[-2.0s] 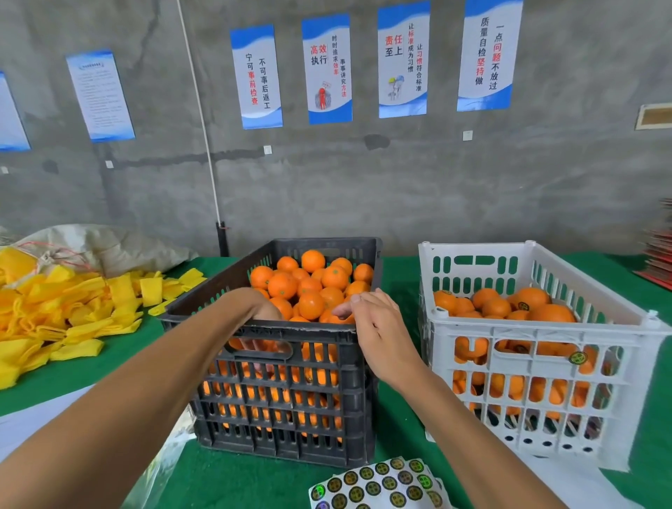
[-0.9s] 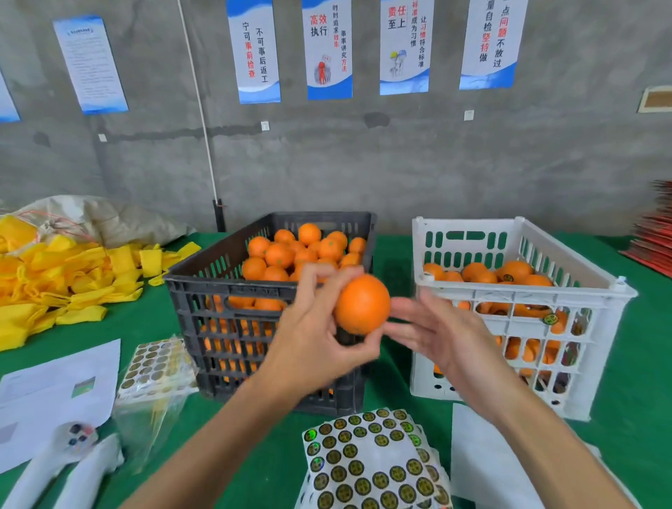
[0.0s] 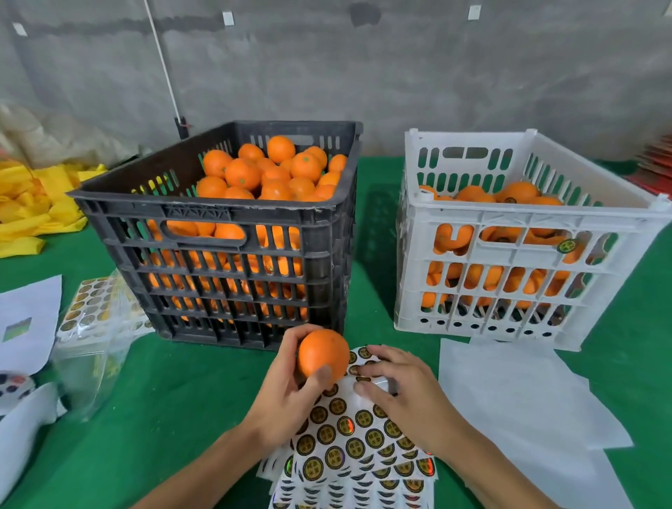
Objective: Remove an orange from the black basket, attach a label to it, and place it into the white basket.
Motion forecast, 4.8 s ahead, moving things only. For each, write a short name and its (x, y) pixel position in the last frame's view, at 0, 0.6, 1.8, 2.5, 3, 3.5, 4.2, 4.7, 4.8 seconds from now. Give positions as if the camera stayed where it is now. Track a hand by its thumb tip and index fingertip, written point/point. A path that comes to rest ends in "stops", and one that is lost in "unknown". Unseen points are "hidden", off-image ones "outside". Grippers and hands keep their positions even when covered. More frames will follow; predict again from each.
orange: (323, 355) (330, 363) (376, 262) (433, 182) stops
orange: hidden hidden hidden hidden (306, 147) (372, 326) (348, 355) (349, 359) (352, 362)
left hand: (332, 367)/(323, 331) (333, 379)/(329, 338) (397, 263)/(376, 228) (284, 236)/(274, 229) (327, 164)/(312, 130) (391, 350)/(387, 289) (360, 368)/(345, 325) (363, 372)/(348, 330) (367, 377)/(352, 332)
right hand: (356, 383)/(353, 368) (350, 389)/(353, 378) (377, 286)/(410, 231) (328, 179)/(311, 203) (330, 182)/(309, 202) (392, 285)/(364, 281) (367, 399)/(362, 373) (376, 376)/(368, 378) (383, 360)/(374, 365)

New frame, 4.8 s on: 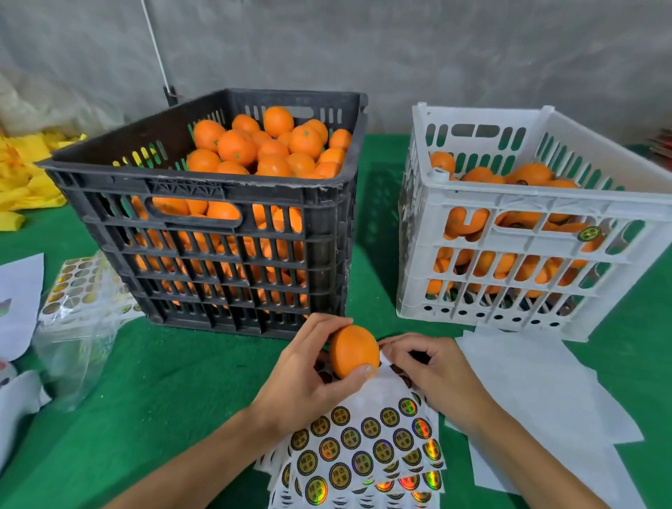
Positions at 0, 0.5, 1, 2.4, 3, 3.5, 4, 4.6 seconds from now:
orange: (355, 352) (353, 347) (459, 154) hidden hidden hidden hidden hidden
orange: hidden hidden hidden (314, 176) (336, 350) (335, 350) (340, 349) (377, 299)
round black and gold sticker: hidden (365, 328) (486, 130) hidden hidden hidden hidden hidden
round black and gold sticker: hidden hidden hidden hidden hidden hidden (369, 330) (392, 283)
left hand: (371, 368)/(355, 321) (365, 352)/(352, 310) (463, 188)/(444, 113) (341, 185)/(313, 97) (343, 332)/(350, 324) (331, 322)/(346, 325) (337, 327)/(350, 326) (378, 296)/(386, 284)
right hand: (386, 349)/(378, 355) (374, 355)/(363, 325) (457, 198)/(510, 125) (364, 158)/(340, 139) (353, 387)/(348, 348) (351, 378)/(343, 367) (373, 329)/(367, 329) (372, 335)/(395, 277)

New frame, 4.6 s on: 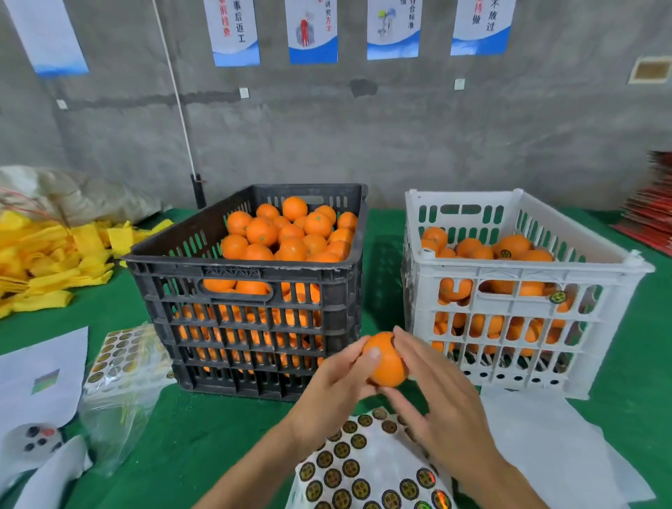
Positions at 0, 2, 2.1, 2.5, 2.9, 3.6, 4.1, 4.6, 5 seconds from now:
orange: (385, 359) (458, 237) stops
orange: hidden hidden (287, 239) (371, 281) (365, 398) stops
left hand: (383, 352)/(390, 342) (298, 273)/(265, 263) (297, 255)/(276, 237) (384, 309)/(372, 246) (388, 424)/(370, 367) (375, 409)/(367, 370) (372, 404)/(365, 369) stops
right hand: (380, 389)/(396, 336) (324, 269)/(325, 261) (323, 270)/(327, 260) (381, 286)/(387, 248) (393, 409)/(381, 396) (380, 426)/(378, 426) (374, 441)/(376, 407) (372, 438)/(374, 423) (374, 433)/(369, 423)

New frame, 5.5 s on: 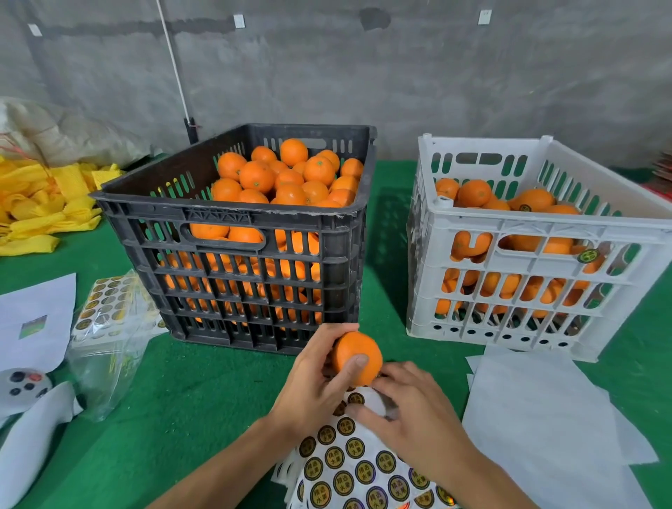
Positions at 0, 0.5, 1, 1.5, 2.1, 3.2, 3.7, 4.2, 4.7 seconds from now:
orange: (357, 358) (351, 352) (355, 356) (349, 346) hidden (509, 184) stops
round black and gold sticker: (356, 400) (355, 395) (371, 356) (367, 343) hidden hidden hidden hidden hidden
left hand: (360, 352)/(355, 325) (348, 341)/(345, 319) (355, 347)/(355, 324) (351, 332)/(354, 315) (501, 129)/(523, 98) (223, 222)/(212, 212) (234, 228)/(219, 215) (225, 229)/(210, 205) (209, 206)/(203, 194)
right hand: (350, 406)/(353, 378) (345, 399)/(342, 382) (382, 359)/(369, 341) (356, 381)/(368, 325) (504, 174)/(528, 112) (371, 174)/(331, 203) (367, 174)/(332, 209) stops

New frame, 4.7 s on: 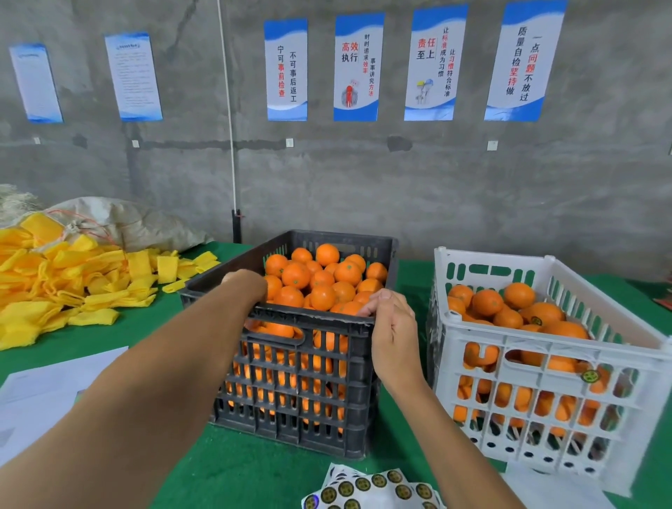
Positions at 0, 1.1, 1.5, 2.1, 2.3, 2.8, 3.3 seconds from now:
orange: hidden (356, 452) (365, 460) (371, 471) (370, 473) (393, 433) (489, 304)
round black and gold sticker: hidden hidden hidden (412, 469) (385, 456) (405, 411) hidden
left hand: (256, 300)/(251, 289) (366, 452)/(359, 432) (374, 459)/(365, 434) (382, 476)/(373, 446) (384, 474)/(378, 450) (406, 425)/(409, 410) (475, 282)/(475, 255)
right hand: (389, 295)/(362, 316) outside/(388, 475) (399, 497)/(389, 495) (418, 465)/(408, 469) (391, 466)/(383, 454) (389, 466)/(409, 410) (483, 312)/(502, 283)

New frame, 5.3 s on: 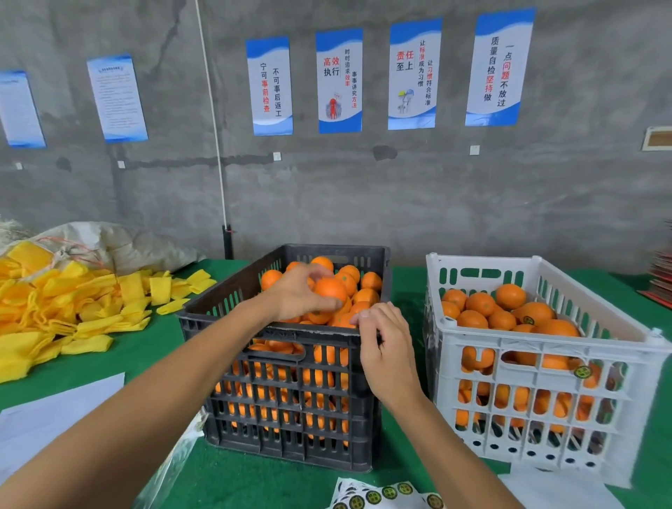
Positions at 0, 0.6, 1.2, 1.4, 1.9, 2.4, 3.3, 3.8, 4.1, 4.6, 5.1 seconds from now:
orange: (330, 293) (389, 443) (368, 467) (365, 470) (362, 482) (360, 478) (361, 469) (465, 318) (463, 301) (488, 300) (488, 300)
round black and gold sticker: hidden hidden hidden hidden (399, 498) (384, 487) (371, 462) (481, 301) hidden hidden hidden
left hand: (340, 305)/(334, 279) (413, 472)/(390, 413) (365, 457)/(363, 438) (359, 454)/(363, 445) (352, 455)/(361, 463) (350, 456)/(359, 466) (353, 435)/(374, 448) (451, 308)/(448, 296) (439, 276)/(448, 265) (314, 317)/(318, 290) (348, 273)/(343, 238)
right hand: (366, 312)/(354, 327) (416, 418)/(394, 421) (379, 503)/(375, 490) (384, 493)/(380, 502) (371, 500)/(378, 496) (383, 491)/(384, 501) outside/(374, 452) (454, 342)/(502, 295) (463, 294)/(480, 258) (356, 295)/(346, 288) (356, 261)/(356, 271)

